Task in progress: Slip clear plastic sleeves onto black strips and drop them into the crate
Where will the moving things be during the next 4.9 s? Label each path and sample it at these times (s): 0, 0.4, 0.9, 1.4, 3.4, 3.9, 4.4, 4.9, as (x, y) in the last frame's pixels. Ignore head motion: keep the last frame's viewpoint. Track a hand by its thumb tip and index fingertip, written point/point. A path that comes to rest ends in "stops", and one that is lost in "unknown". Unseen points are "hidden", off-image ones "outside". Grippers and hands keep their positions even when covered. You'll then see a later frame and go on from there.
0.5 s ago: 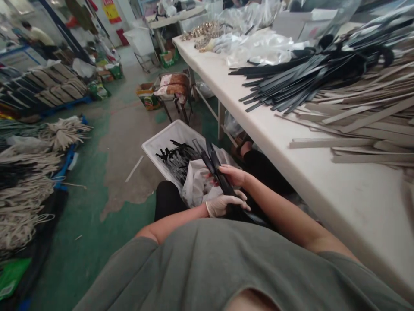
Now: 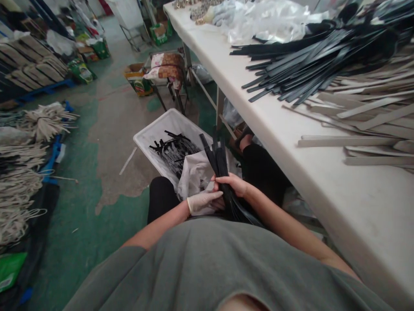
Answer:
bundle of black strips: (226, 186) (221, 182) (233, 191) (234, 181) (214, 184) (224, 186) (229, 181) (233, 185)
clear plastic sleeve: hidden hidden hidden hidden hidden (207, 208) (210, 205) (185, 173)
white woven sack: (197, 177) (197, 177) (197, 177) (205, 182) (216, 182) (212, 183) stops
right hand: (215, 181)/(212, 181) (215, 190)/(218, 191) (222, 186)/(225, 192) (222, 173)/(227, 176) (206, 188)/(206, 187) (212, 176)/(212, 176) (217, 168)/(217, 168) (220, 176)/(222, 177)

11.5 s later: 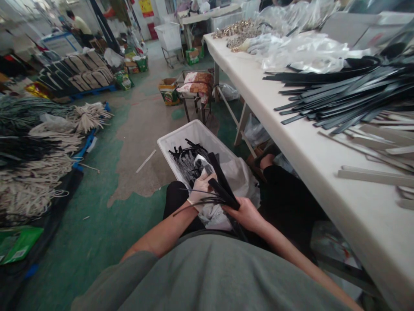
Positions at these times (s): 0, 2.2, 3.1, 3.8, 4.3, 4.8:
bundle of black strips: (230, 203) (234, 191) (295, 197) (293, 198) (292, 195) (271, 198)
clear plastic sleeve: (208, 173) (230, 204) (208, 122) hidden hidden hidden
white woven sack: (232, 190) (232, 190) (232, 190) (232, 193) (226, 193) (219, 198)
left hand: (218, 175)/(215, 175) (215, 163)/(212, 164) (161, 68)/(166, 75) (216, 166)/(215, 166) (224, 195)/(220, 193) (224, 188)/(218, 190)
right hand: (225, 207)/(230, 211) (222, 195)/(230, 197) (282, 185)/(277, 186) (276, 188)/(270, 192) (285, 190)/(275, 190) (257, 190)/(255, 196)

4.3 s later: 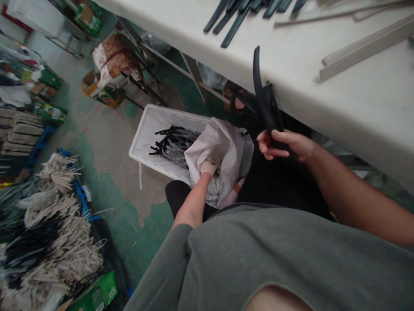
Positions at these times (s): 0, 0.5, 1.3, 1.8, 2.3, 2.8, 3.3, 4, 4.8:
bundle of black strips: (277, 134) (256, 153) (234, 175) (232, 159) (222, 142) (221, 138) (240, 153) (250, 188) (251, 184)
clear plastic sleeve: hidden hidden hidden hidden hidden (236, 191) (207, 183) (187, 171) (187, 173)
white woven sack: (220, 162) (217, 169) (217, 169) (216, 173) (214, 170) (217, 171) stops
left hand: (219, 165)/(214, 166) (209, 169)/(207, 172) (198, 170)/(196, 172) (189, 146)/(193, 158) (231, 181)/(227, 179) (242, 189)/(241, 186) (203, 175)/(203, 177) (176, 161)/(180, 166) (176, 164)/(179, 168)
right hand: (268, 132)/(256, 140) (238, 156)/(240, 161) (227, 191)/(240, 186) (223, 174)/(231, 173) (216, 154)/(220, 153) (215, 148)/(219, 146) (225, 148)/(225, 153) (241, 196)/(248, 194) (239, 190)/(247, 189)

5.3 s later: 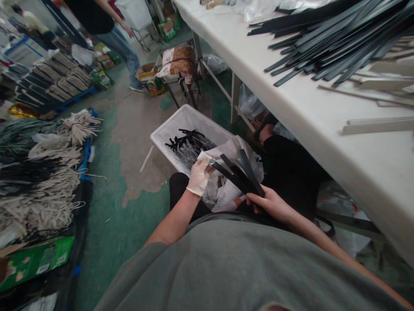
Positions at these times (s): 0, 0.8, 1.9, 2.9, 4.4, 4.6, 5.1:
bundle of black strips: (256, 192) (249, 187) (261, 184) (236, 168) (230, 165) stops
clear plastic sleeve: (210, 163) (213, 161) (194, 156) hidden (218, 161) (220, 169) (223, 172)
left hand: (209, 156)/(208, 159) (230, 171)/(229, 172) (205, 159)/(208, 161) unknown
right hand: (245, 194)/(250, 197) (238, 182)/(238, 191) (250, 186)/(249, 191) (227, 174)/(232, 177) (220, 170)/(227, 174) (223, 171)/(228, 176) (223, 173)/(228, 178)

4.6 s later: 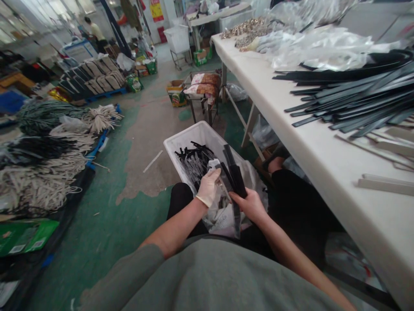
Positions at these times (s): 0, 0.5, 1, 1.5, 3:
bundle of black strips: (241, 192) (239, 191) (244, 192) (240, 202) (242, 198)
clear plastic sleeve: (228, 190) (230, 194) (230, 197) (220, 181) (223, 187)
left hand: (223, 173)/(222, 175) (227, 180)/(227, 183) (229, 183)/(228, 184) (223, 176)/(222, 179) (217, 177)/(220, 180)
right hand: (230, 192)/(234, 199) (230, 195)/(234, 201) (232, 193)/(234, 197) (230, 202)/(232, 205) (231, 197)/(234, 201)

